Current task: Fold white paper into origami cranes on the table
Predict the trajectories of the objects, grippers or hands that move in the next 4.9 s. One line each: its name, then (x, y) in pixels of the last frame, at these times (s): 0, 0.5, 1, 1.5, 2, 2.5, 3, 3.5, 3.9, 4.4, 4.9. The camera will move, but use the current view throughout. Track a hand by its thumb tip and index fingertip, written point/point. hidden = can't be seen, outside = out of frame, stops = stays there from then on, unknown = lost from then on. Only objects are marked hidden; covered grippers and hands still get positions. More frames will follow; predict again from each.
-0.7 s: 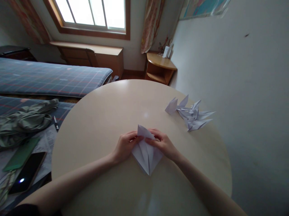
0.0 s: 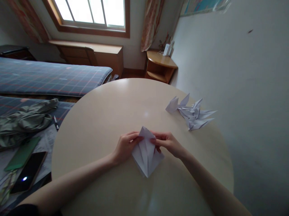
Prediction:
white origami paper: (147, 152) (147, 148) (148, 150) (147, 150) (145, 151) (144, 145) (143, 149) (144, 149) (144, 148) (143, 147) (143, 144)
left hand: (142, 137)/(146, 136) (141, 135)/(144, 134) (140, 136)/(143, 132) (139, 137)/(144, 133) (137, 133)/(141, 135) (139, 137)/(142, 135) (142, 145)/(146, 140) (147, 164)/(146, 139) (141, 165)/(147, 140) (141, 138)/(143, 138) (136, 132)/(138, 130)
right hand: (150, 141)/(144, 132) (154, 137)/(148, 132) (157, 137)/(151, 134) (157, 138)/(151, 136) (157, 138)/(150, 135) (150, 137)/(146, 133) (148, 152)/(144, 138) (151, 151)/(144, 139) (150, 151)/(144, 140) (151, 139)/(147, 139) (152, 134)/(151, 134)

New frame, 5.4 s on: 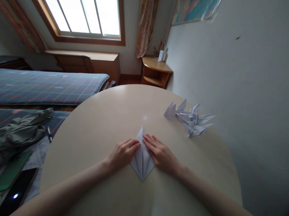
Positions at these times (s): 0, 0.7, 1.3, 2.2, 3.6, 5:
white origami paper: (143, 155) (145, 151) (142, 149) (140, 147) (141, 147) (141, 143)
left hand: (137, 146)/(141, 147) (145, 163)/(144, 152) (130, 156)/(138, 155) (140, 156)/(139, 158) (141, 148)/(139, 151) (136, 147)/(144, 148)
right hand: (150, 150)/(141, 140) (150, 151)/(146, 141) (150, 160)/(143, 155) (147, 156)/(144, 156) (147, 148)/(146, 149) (152, 150)/(147, 140)

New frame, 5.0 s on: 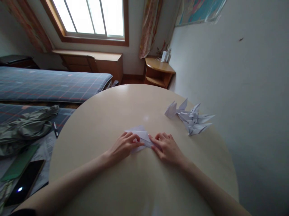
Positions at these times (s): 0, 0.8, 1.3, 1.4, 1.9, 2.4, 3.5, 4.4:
white origami paper: (142, 139) (147, 143) (148, 144) (148, 144) (147, 141) stops
left hand: (137, 143)/(144, 144) (138, 144)/(145, 142) (144, 156)/(145, 150) (143, 154)/(145, 151) (144, 148)/(142, 150) (143, 145)/(141, 147) (143, 145)/(140, 148) (144, 145)/(137, 146)
right hand: (152, 146)/(148, 137) (151, 152)/(145, 149) (150, 151)/(145, 149) (151, 151)/(146, 149) (149, 150)/(146, 151) (148, 144)/(149, 146) (148, 143)/(149, 144) (149, 143)/(149, 144)

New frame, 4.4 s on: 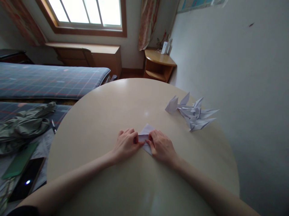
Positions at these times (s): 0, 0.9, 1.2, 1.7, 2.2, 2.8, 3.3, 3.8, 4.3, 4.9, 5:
white origami paper: (145, 139) (148, 141) (149, 140) (147, 139) (146, 139) (151, 132) (147, 140) (144, 143) (144, 144) (146, 141) (146, 141)
left hand: (143, 142)/(137, 143) (138, 143)/(138, 138) (138, 146)/(148, 143) (136, 145)/(144, 142) (137, 146)/(142, 144) (126, 143)/(129, 132) (138, 130)/(144, 130) (138, 136)/(145, 132) (142, 164)/(146, 137) (139, 150)/(146, 138) (139, 149)/(146, 135)
right hand: (148, 140)/(149, 141) (153, 140)/(157, 140) (154, 139)/(157, 140) (150, 157)/(147, 139) (147, 154)/(143, 140) (158, 139)/(153, 135) (147, 134)/(146, 134) (151, 135)/(149, 132) (152, 142)/(143, 135) (152, 156)/(146, 130) (150, 155)/(146, 129)

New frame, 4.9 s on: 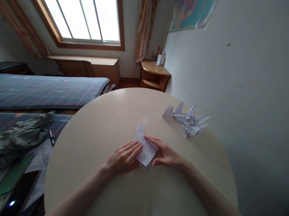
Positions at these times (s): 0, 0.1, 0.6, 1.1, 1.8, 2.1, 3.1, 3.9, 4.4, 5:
white origami paper: (145, 149) (145, 148) (145, 149) (145, 150) (143, 152) (145, 151) (141, 157) (145, 152) (144, 156) (143, 157)
left hand: (139, 158)/(145, 145) (138, 157)/(145, 143) (134, 146)/(142, 138) (137, 152)/(143, 142) (137, 151)/(141, 147) (135, 146)/(140, 140) (136, 146)/(140, 145) (135, 143)/(139, 138) (144, 150)/(138, 141) (141, 146)/(144, 142)
right hand: (151, 163)/(145, 137) (149, 163)/(144, 137) (155, 148)/(148, 138) (153, 154)/(146, 148) (151, 154)/(145, 148) (154, 147)/(148, 141) (144, 148)/(141, 138) (148, 143)/(146, 149) (146, 147)/(144, 155) (146, 147)/(141, 147)

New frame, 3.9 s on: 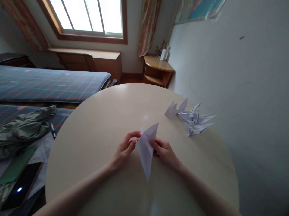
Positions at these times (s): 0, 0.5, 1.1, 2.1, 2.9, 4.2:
left hand: (136, 140)/(140, 134) (145, 147)/(140, 138) (142, 143)/(145, 139) (138, 141)/(139, 137) (140, 142)/(140, 140) (147, 159)/(144, 140)
right hand: (149, 140)/(147, 146) (147, 145)/(145, 152) (148, 144)/(142, 144) (153, 144)/(147, 139) (150, 143)/(148, 140) (149, 149)/(142, 138)

